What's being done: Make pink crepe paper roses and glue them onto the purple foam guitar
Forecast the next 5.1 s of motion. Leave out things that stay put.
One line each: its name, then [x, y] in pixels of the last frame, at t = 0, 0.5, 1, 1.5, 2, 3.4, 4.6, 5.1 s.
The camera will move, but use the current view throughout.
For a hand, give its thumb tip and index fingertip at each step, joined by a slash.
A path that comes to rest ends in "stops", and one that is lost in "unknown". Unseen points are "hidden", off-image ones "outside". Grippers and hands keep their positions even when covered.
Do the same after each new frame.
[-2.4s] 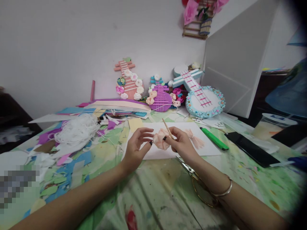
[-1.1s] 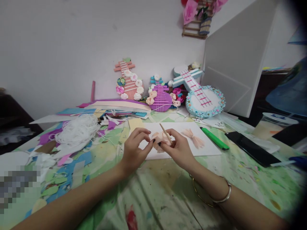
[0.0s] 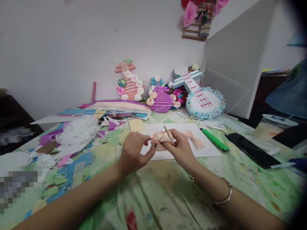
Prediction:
pale pink crepe paper rose: [161, 141] [160, 142] [159, 142] [159, 142] [158, 143] [159, 142] [158, 143] [157, 147]
thin wooden stick: [168, 135] [166, 138] [164, 141] [167, 139] [165, 141] [167, 141] [168, 140] [167, 142]
left hand: [152, 144]/[152, 143] [151, 142]/[150, 143] [152, 142]/[152, 143] [149, 141]/[151, 142] [152, 137]/[155, 132] [151, 144]/[155, 132] [156, 145]/[159, 136] [158, 145]/[159, 140]

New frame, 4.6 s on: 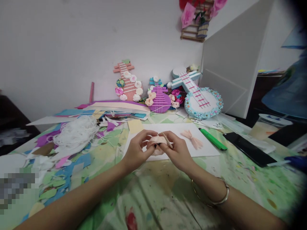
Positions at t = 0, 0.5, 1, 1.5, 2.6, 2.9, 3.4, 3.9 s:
pale pink crepe paper rose: [157, 144] [157, 147] [156, 148] [155, 145] [155, 148] [155, 149] stops
thin wooden stick: [167, 140] [167, 142] [167, 141] [177, 135] [169, 141] [169, 141] [164, 147] [161, 152]
left hand: [155, 145]/[158, 137] [157, 145]/[159, 140] [157, 145]/[158, 141] [156, 141]/[155, 137] [155, 145]/[156, 143] [155, 146]/[156, 143] [156, 146]/[158, 141] [154, 145]/[154, 147]
right hand: [162, 144]/[159, 138] [163, 146]/[158, 142] [161, 146]/[158, 140] [165, 142]/[162, 135] [165, 144]/[162, 143] [164, 143]/[160, 144] [163, 145]/[160, 144] [162, 145]/[158, 143]

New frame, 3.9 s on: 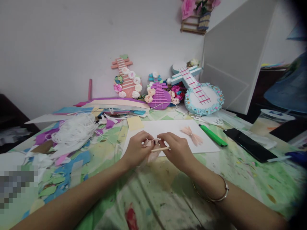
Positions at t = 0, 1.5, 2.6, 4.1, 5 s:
thin wooden stick: [160, 149] [161, 147] [164, 135] [156, 144] [156, 144]
left hand: [153, 142]/[154, 144] [152, 138]/[155, 138] [152, 137]/[160, 135] [161, 155]/[160, 140] [155, 154]/[158, 138]

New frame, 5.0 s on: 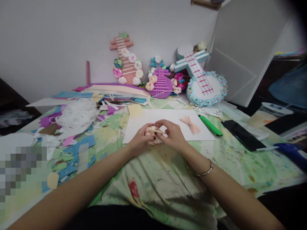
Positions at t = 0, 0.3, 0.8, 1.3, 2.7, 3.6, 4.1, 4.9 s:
thin wooden stick: [156, 130] [158, 132] [159, 133] [156, 138] [159, 131] [154, 129] stops
left hand: [155, 140]/[158, 126] [156, 140]/[160, 130] [156, 136]/[159, 130] [158, 131]/[158, 132] [156, 129]/[157, 126] [153, 131]/[159, 130] [153, 130]/[157, 129] [154, 134]/[158, 132]

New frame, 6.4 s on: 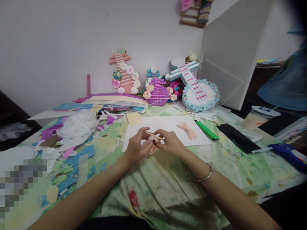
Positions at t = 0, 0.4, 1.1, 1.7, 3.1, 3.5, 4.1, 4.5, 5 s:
pale pink crepe paper rose: [153, 143] [153, 142] [153, 141] [149, 136] [144, 135] [141, 133] [142, 132] [135, 118] [140, 108]
thin wooden stick: [153, 135] [156, 134] [165, 126] [162, 125] [171, 143] stops
purple foam guitar: [158, 93] [158, 93] [158, 93] [158, 93] hidden [156, 92] [167, 78] [132, 100] [127, 120]
left hand: [152, 141]/[150, 130] [146, 146]/[150, 137] [152, 147]/[155, 133] [149, 142]/[149, 128] [148, 141]/[145, 128] [147, 138]/[142, 127] [149, 137]/[144, 123] [141, 124]/[131, 105] [146, 114]/[136, 98]
right hand: [157, 143]/[153, 137] [160, 140]/[156, 135] [161, 130]/[161, 132] [167, 133]/[163, 128] unknown

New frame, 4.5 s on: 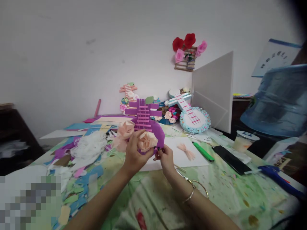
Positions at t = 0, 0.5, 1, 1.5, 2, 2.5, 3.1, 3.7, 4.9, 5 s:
pale pink crepe paper rose: [147, 141] [149, 133] [147, 137] [147, 137] [152, 142] [156, 157] [156, 158] [156, 158] [148, 146] [148, 149]
purple foam guitar: [143, 127] [139, 142] [138, 143] [137, 145] [138, 144] [137, 143] [135, 143] [136, 143] [139, 164] [139, 164]
left hand: [151, 146]/[145, 131] [153, 138]/[147, 125] [150, 141]/[144, 125] [148, 142]/[146, 137] [152, 148]/[152, 141] [151, 148]/[152, 148] [153, 158]/[153, 160] [154, 157]/[152, 159] [145, 148]/[148, 149] [146, 148]/[149, 149]
right hand: [157, 148]/[157, 149] [152, 156]/[152, 156] [150, 160]/[150, 158] [149, 162]/[148, 160] [149, 164]/[147, 160] [147, 163]/[146, 160] [148, 164]/[147, 160] [149, 166]/[146, 162] unknown

